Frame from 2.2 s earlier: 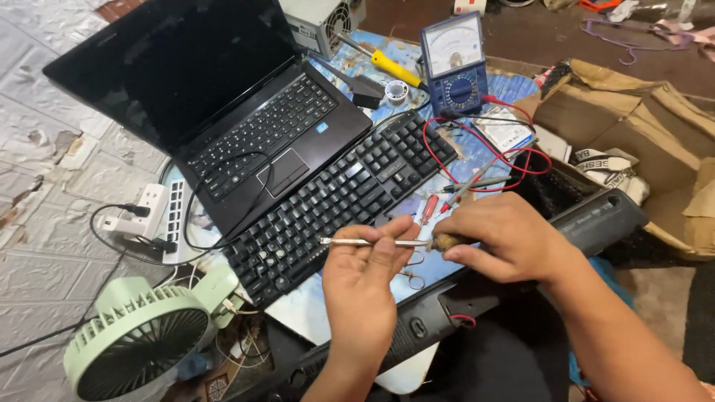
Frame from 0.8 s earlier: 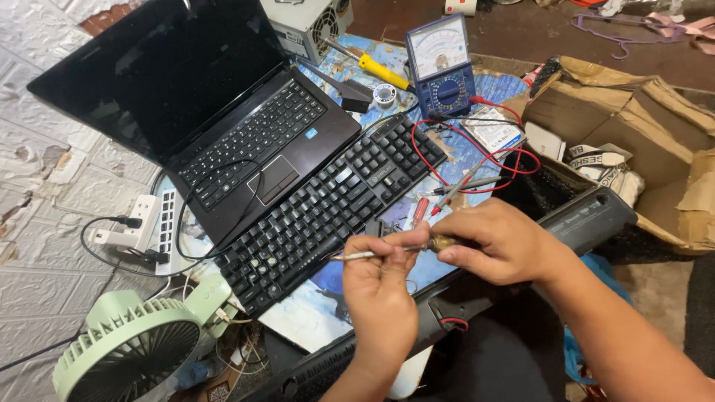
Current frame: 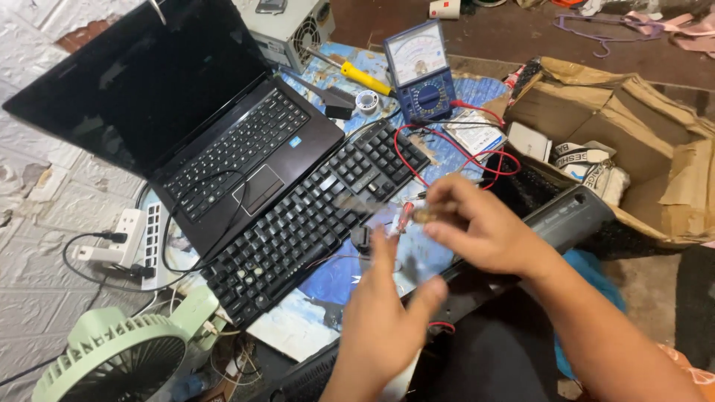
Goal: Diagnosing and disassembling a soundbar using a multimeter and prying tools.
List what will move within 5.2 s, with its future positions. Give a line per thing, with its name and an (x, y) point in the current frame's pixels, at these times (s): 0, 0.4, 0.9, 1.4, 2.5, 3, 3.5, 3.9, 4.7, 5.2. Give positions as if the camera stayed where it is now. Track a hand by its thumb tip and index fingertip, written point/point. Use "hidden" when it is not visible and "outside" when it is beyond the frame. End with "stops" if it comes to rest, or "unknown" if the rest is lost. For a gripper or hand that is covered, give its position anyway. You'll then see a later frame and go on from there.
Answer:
long black soundbar: (456, 297) (447, 303) (441, 290) (459, 295) (432, 322) (464, 313) (472, 310) (457, 313) (431, 343) (423, 322)
flathead screwdriver with amber handle: (411, 213) (573, 128) (622, 150) (627, 189) (657, 285) (645, 284) (603, 284) (629, 289) (632, 236) (617, 205)
left hand: (434, 284)/(381, 235) (419, 360)/(399, 292) (403, 346)/(403, 319) (420, 353)/(415, 311) (546, 297)/(506, 221) (568, 258)/(511, 213) (557, 251)/(508, 210) (542, 293)/(512, 210) (556, 352)/(532, 254) (298, 390)/(283, 351)
right hand: (430, 231)/(430, 208) (575, 158)/(594, 137) (615, 188)/(637, 173) (626, 223)/(651, 206) (674, 318)/(678, 298) (654, 309)/(651, 285) (605, 302)/(608, 281) (636, 312)/(641, 284) (607, 260)/(607, 236) (597, 224)/(593, 215)

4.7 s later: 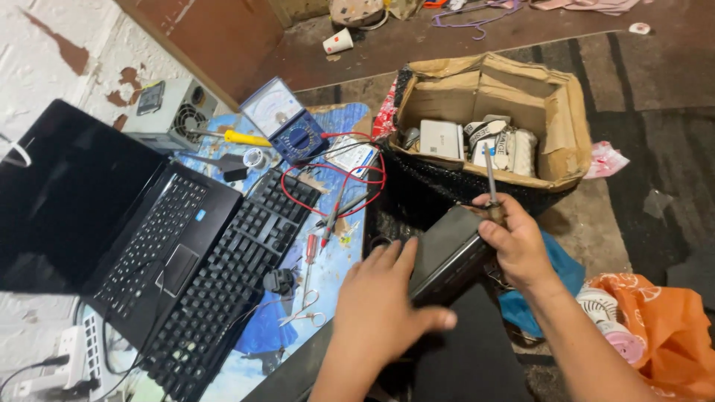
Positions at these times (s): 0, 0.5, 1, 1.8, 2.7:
long black soundbar: (318, 357) (334, 334) (348, 314) (355, 299) (368, 305)
flathead screwdriver with amber handle: (493, 195) (474, 173) (462, 164) (473, 182) (464, 189)
left hand: (448, 323)/(407, 242) outside outside/(241, 392) outside/(259, 381) outside/(272, 387)
right hand: (479, 223)/(478, 202) (465, 195)/(463, 187) (469, 187)/(463, 177) (463, 201)/(461, 179) (434, 253)/(457, 191)

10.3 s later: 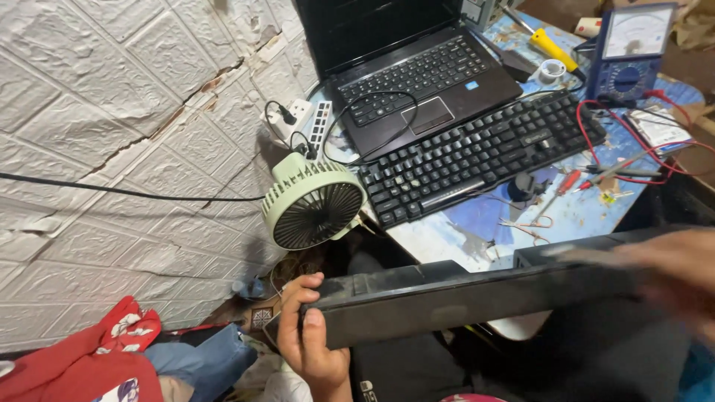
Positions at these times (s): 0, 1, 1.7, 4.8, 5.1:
long black soundbar: (497, 293) (455, 286) (448, 285) (628, 267) (666, 257)
flathead screwdriver with amber handle: (614, 259) (442, 302) (409, 305) (659, 268) (668, 274)
left hand: (315, 315)/(321, 300) (320, 317)/(328, 306) (298, 328)/(326, 303) (508, 304)/(520, 276) (617, 281)/(582, 239)
right hand: (655, 290)/(616, 252) (472, 318)/(452, 294) (456, 332)/(438, 312) (682, 271)/(688, 276) (686, 282)/(699, 285)

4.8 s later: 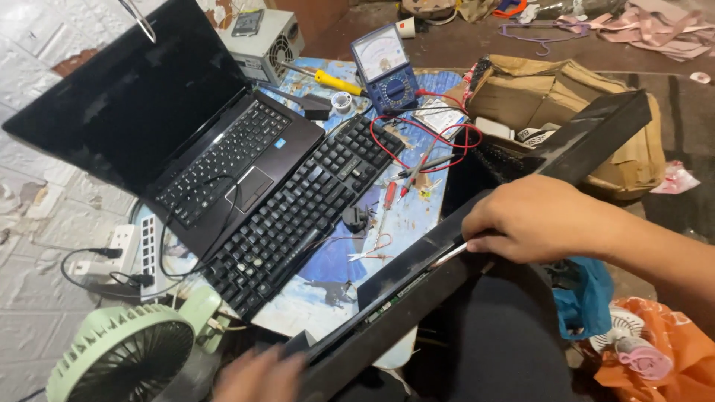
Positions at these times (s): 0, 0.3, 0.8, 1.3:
long black soundbar: (430, 266) (462, 237) (460, 245) (413, 242)
flathead screwdriver with amber handle: (460, 249) (470, 250) (527, 235) (463, 212)
left hand: (345, 357)/(346, 322) (436, 276)/(406, 246) (391, 312)/(375, 284) (334, 331)/(326, 300)
right hand: (473, 246)/(483, 245) (481, 253)/(494, 248) (537, 235)/(555, 232) (486, 210)/(468, 199)

